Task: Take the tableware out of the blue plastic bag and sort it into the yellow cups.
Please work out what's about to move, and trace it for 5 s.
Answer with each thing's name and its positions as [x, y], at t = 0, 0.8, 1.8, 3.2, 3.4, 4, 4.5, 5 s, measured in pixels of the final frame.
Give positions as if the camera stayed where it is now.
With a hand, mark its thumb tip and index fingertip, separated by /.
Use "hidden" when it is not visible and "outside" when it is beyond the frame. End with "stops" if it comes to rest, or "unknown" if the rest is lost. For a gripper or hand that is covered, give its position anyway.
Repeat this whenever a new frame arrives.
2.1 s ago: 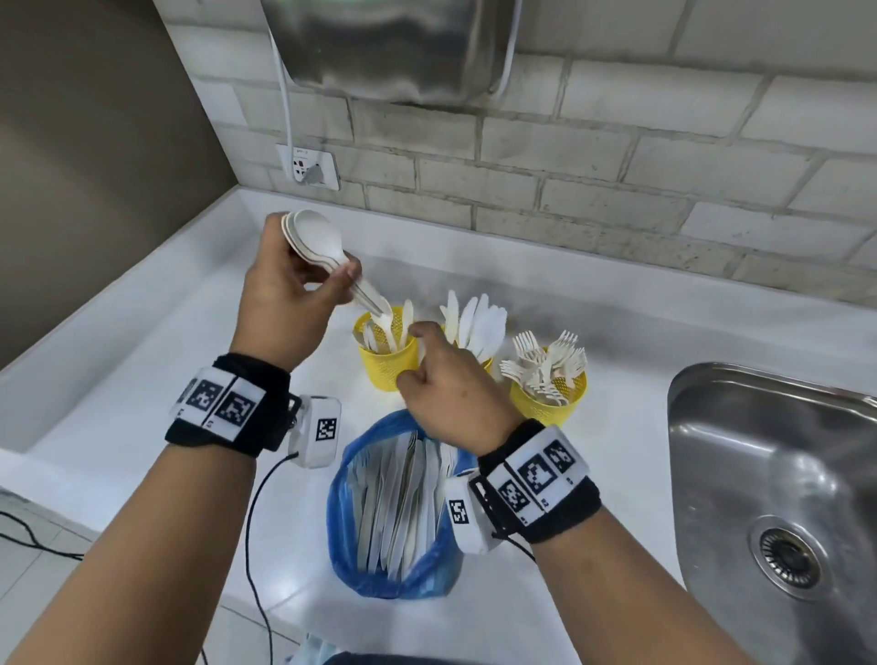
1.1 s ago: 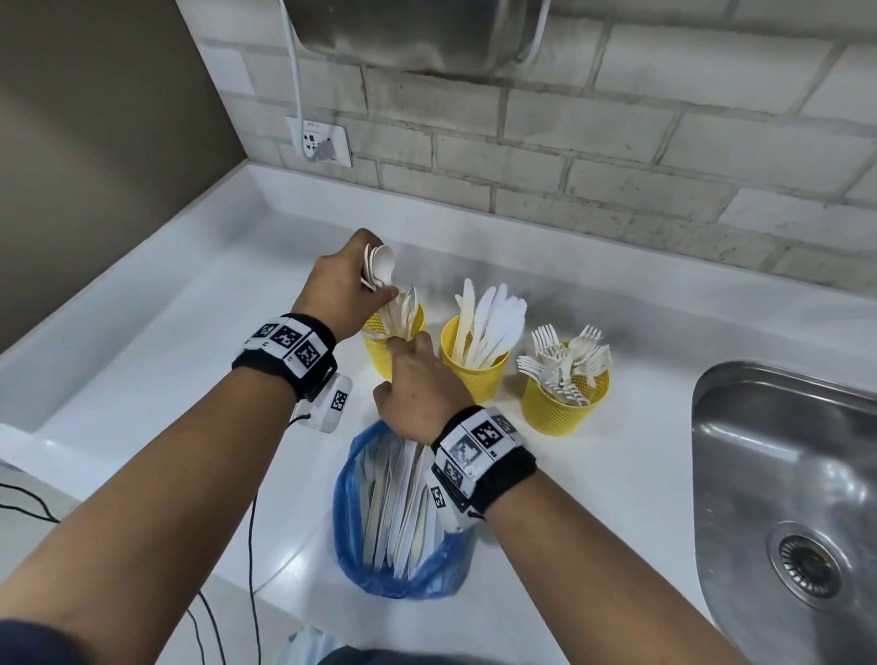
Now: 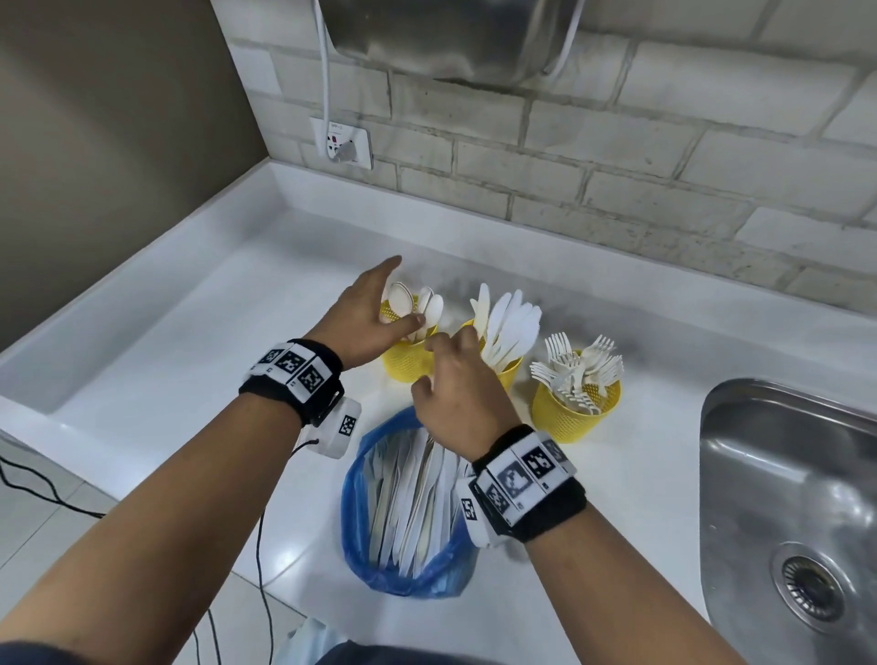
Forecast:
bunch of mixed white plastic cutlery: hidden hidden [429, 473] [427, 467] [423, 469] [409, 471] [400, 469] [391, 461]
left hand: [419, 318]/[398, 257] [417, 403]/[408, 392] [417, 498]/[379, 480] [404, 503]/[406, 492] [406, 511]/[410, 498] [390, 503]/[395, 503] [391, 517]/[426, 483] [409, 497]/[427, 460]
right hand: [425, 376]/[428, 347] [451, 428]/[445, 432] [433, 497]/[466, 475] [440, 494]/[488, 440] [440, 492]/[488, 441] [417, 492]/[423, 486] [423, 486]/[413, 506] [409, 477]/[409, 502]

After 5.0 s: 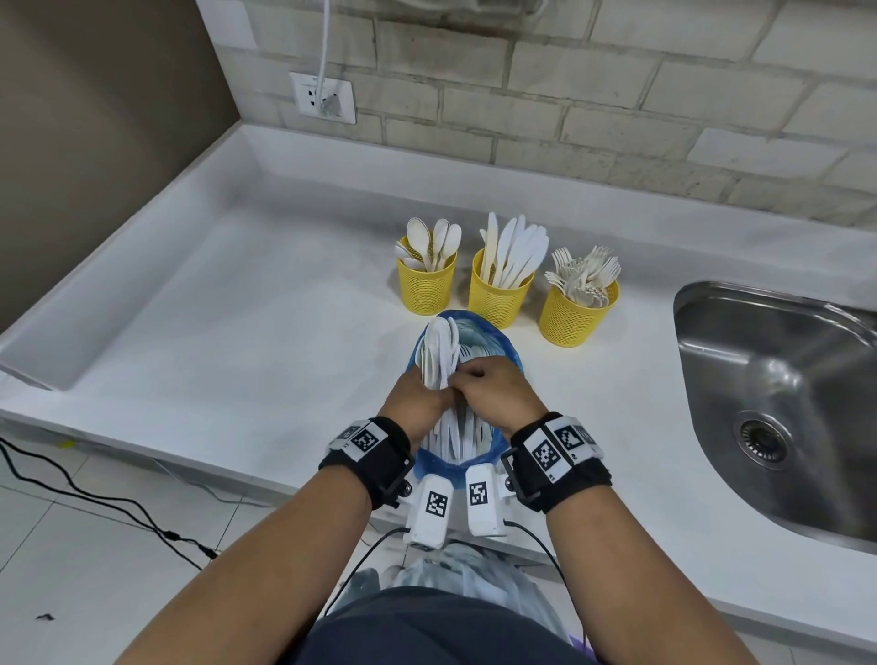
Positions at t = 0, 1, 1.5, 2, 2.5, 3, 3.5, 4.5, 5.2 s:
bunch of mixed white plastic cutlery: [441, 367] [472, 285] [476, 289] [459, 286] [455, 276] [456, 276] stops
bunch of white plastic knives: hidden hidden hidden hidden hidden hidden hidden [573, 217] [546, 226]
left hand: [460, 397]/[470, 365] [506, 308]/[518, 280] [507, 300]/[507, 276] [502, 279]/[486, 277] [481, 285]/[493, 258] [488, 291]/[494, 258] [482, 290]/[486, 276] [481, 295]/[489, 290] [484, 297]/[490, 287]
right hand: [457, 381]/[461, 401] [470, 296]/[447, 285] [470, 289]/[456, 270] [472, 289]/[448, 282] [492, 244]/[489, 243] [502, 243]/[492, 235] [506, 251]/[495, 251] [623, 179]/[611, 181] [521, 201]/[514, 239]

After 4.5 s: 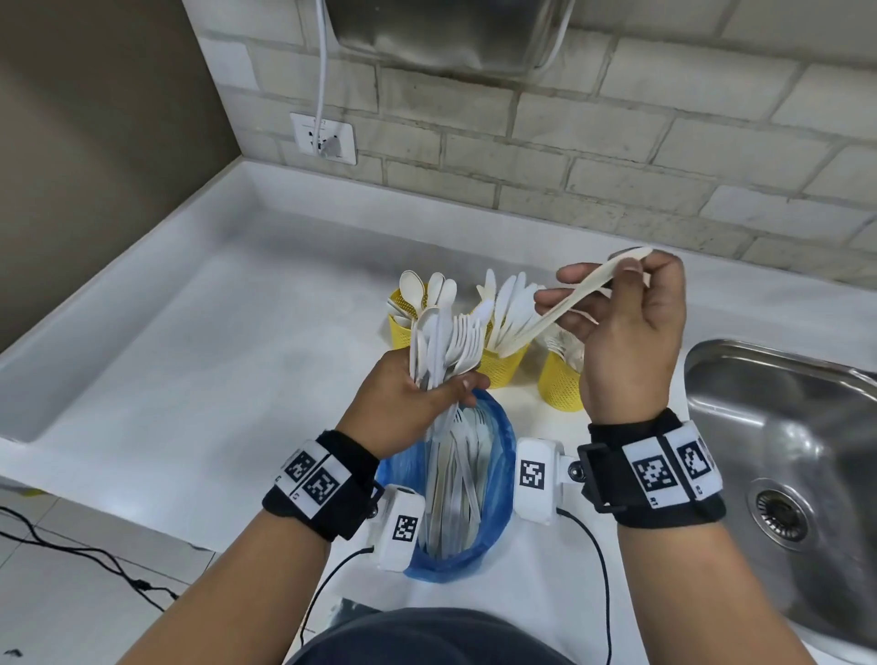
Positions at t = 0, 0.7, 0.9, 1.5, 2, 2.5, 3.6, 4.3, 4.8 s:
bunch of mixed white plastic cutlery: [444, 359] [446, 361] [445, 360] [444, 359] [438, 378] [416, 396] [416, 377] [410, 349] [412, 351]
bunch of white plastic knives: [573, 300] [542, 309] [565, 304] [597, 299] [558, 310] [545, 338] [482, 313] [490, 289] [485, 292]
left hand: [470, 374]/[479, 368] [473, 379]/[481, 365] [474, 378]/[484, 355] [469, 382]/[477, 370] [471, 403]/[476, 388] [447, 429]/[455, 412] [436, 417]/[440, 404] [440, 383]/[422, 387] [444, 382]/[425, 382]
right hand: [630, 263]/[616, 266] [515, 282]/[508, 318] [546, 264]/[520, 276] [615, 244]/[581, 252] [525, 293]/[522, 330] [548, 299]/[514, 325] [433, 333]/[443, 332] [452, 292]/[455, 304] [448, 297]/[447, 313]

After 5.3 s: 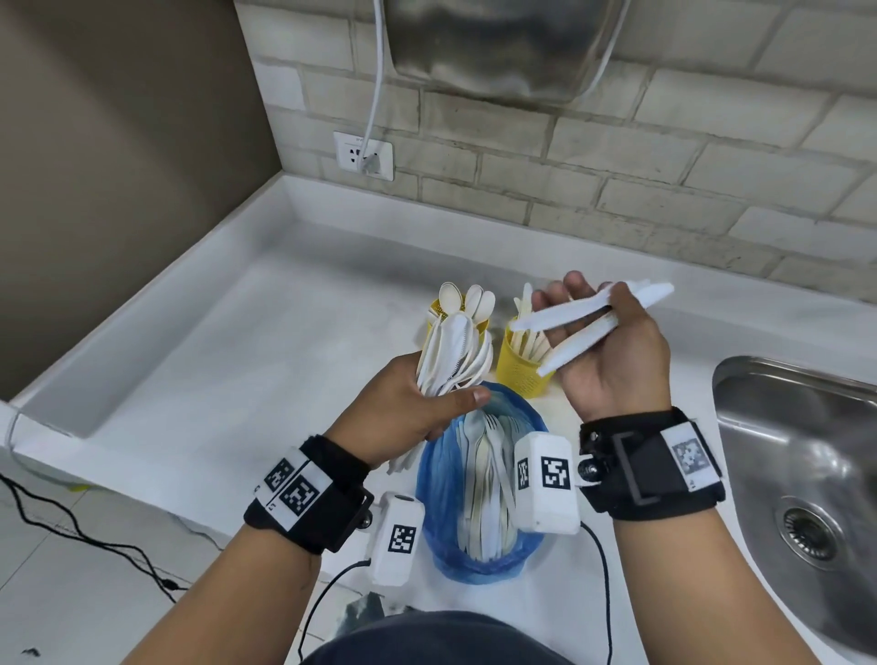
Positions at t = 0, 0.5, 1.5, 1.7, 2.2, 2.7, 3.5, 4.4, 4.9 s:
bunch of mixed white plastic cutlery: [451, 363] [442, 369] [431, 377] [435, 378] [434, 375] [436, 378] [446, 380] [458, 396] [471, 399]
bunch of white plastic knives: [595, 317] [552, 311] [501, 336] [532, 338] [499, 348] [519, 336] [523, 332] [602, 332] [593, 324]
left hand: [481, 389]/[462, 400] [477, 392]/[456, 408] [468, 388]/[473, 379] [474, 389]/[473, 393] [463, 383]/[458, 390] [456, 397]/[458, 379] [468, 396]/[464, 372] [475, 419]/[453, 406] [500, 420]/[478, 386]
right hand: [611, 283]/[602, 293] [495, 313]/[498, 346] [452, 354]/[459, 342] [471, 351]/[477, 346] [460, 358]/[456, 362] [460, 352]/[466, 363] [473, 356]/[471, 365] [552, 319]/[547, 351] [552, 316]/[536, 317]

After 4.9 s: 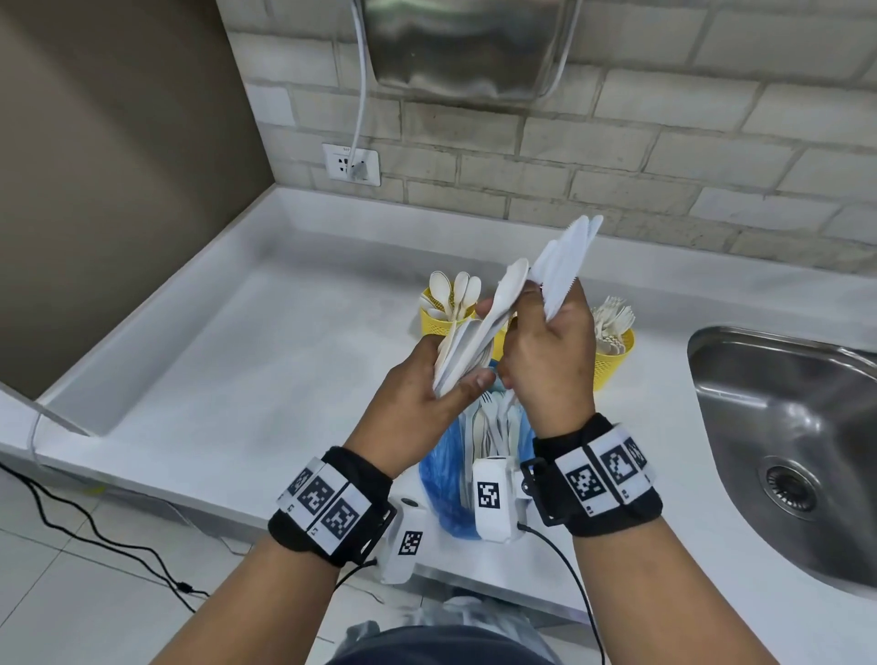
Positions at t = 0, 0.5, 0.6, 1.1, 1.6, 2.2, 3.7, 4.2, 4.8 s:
bunch of mixed white plastic cutlery: [462, 355] [499, 349] [505, 340] [523, 330] [527, 320] [524, 317] [513, 318] [510, 315] [511, 332]
bunch of white plastic knives: [560, 277] [629, 288] [645, 287] [670, 236] [683, 248] [665, 252] [735, 253] [708, 284] [745, 219]
left hand: [488, 369]/[468, 344] [504, 353]/[501, 348] [505, 349]/[505, 341] [521, 343]/[514, 319] [541, 337]/[514, 300] [526, 333]/[514, 298] [531, 319]/[510, 295] [539, 309]/[539, 322] [544, 327]/[556, 341]
right hand: [525, 272]/[513, 277] [604, 288]/[594, 280] [620, 287]/[613, 276] [582, 252]/[567, 274] [587, 294]/[587, 282] [560, 301]/[564, 294] [658, 263]/[648, 274] [685, 276]/[667, 276] [556, 276]/[574, 307]

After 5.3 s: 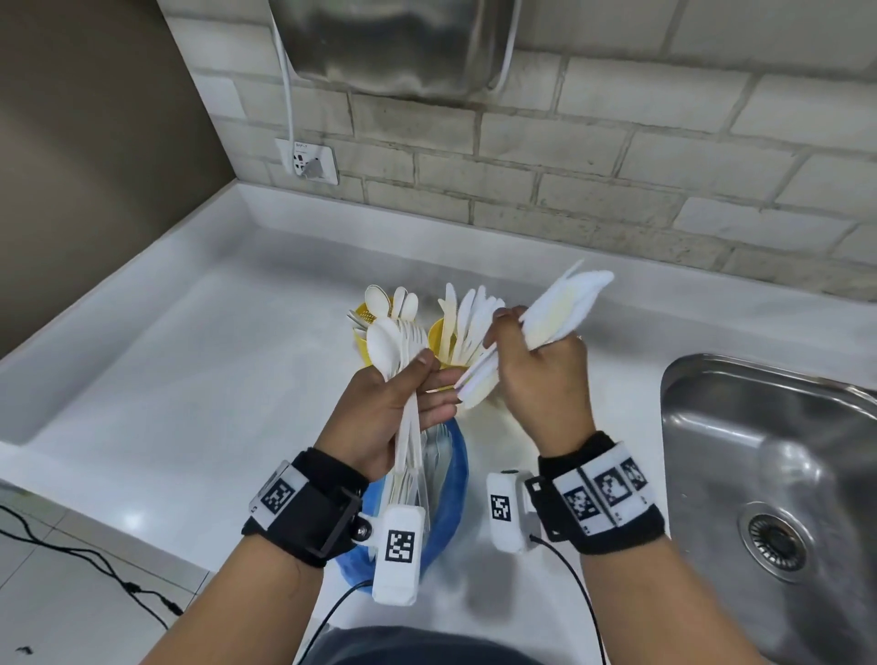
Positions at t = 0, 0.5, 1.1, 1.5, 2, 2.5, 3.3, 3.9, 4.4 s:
bunch of mixed white plastic cutlery: [400, 374] [388, 364] [376, 351] [375, 351] [387, 345] [404, 352] [413, 354] [422, 354] [422, 357]
bunch of white plastic knives: [541, 326] [583, 307] [451, 295] [448, 306] [443, 313] stops
white plastic spoon: [386, 355] [370, 355] [361, 346] [361, 347] [374, 348] [394, 359] [418, 362] [598, 308] [465, 342]
left hand: [430, 353]/[445, 370] [410, 345]/[424, 367] [402, 337]/[411, 360] [401, 337]/[412, 360] [417, 340]/[419, 373] [425, 362]/[435, 366] [420, 373]/[432, 346] [443, 358]/[439, 342] [437, 368]/[437, 340]
right hand: [506, 317]/[496, 351] [540, 281]/[538, 301] [437, 306]/[447, 313] [432, 316]/[453, 318] [450, 286]/[447, 282] [422, 361]/[427, 334] [427, 364]/[440, 377] [630, 251]/[631, 253] [443, 345]/[442, 333]

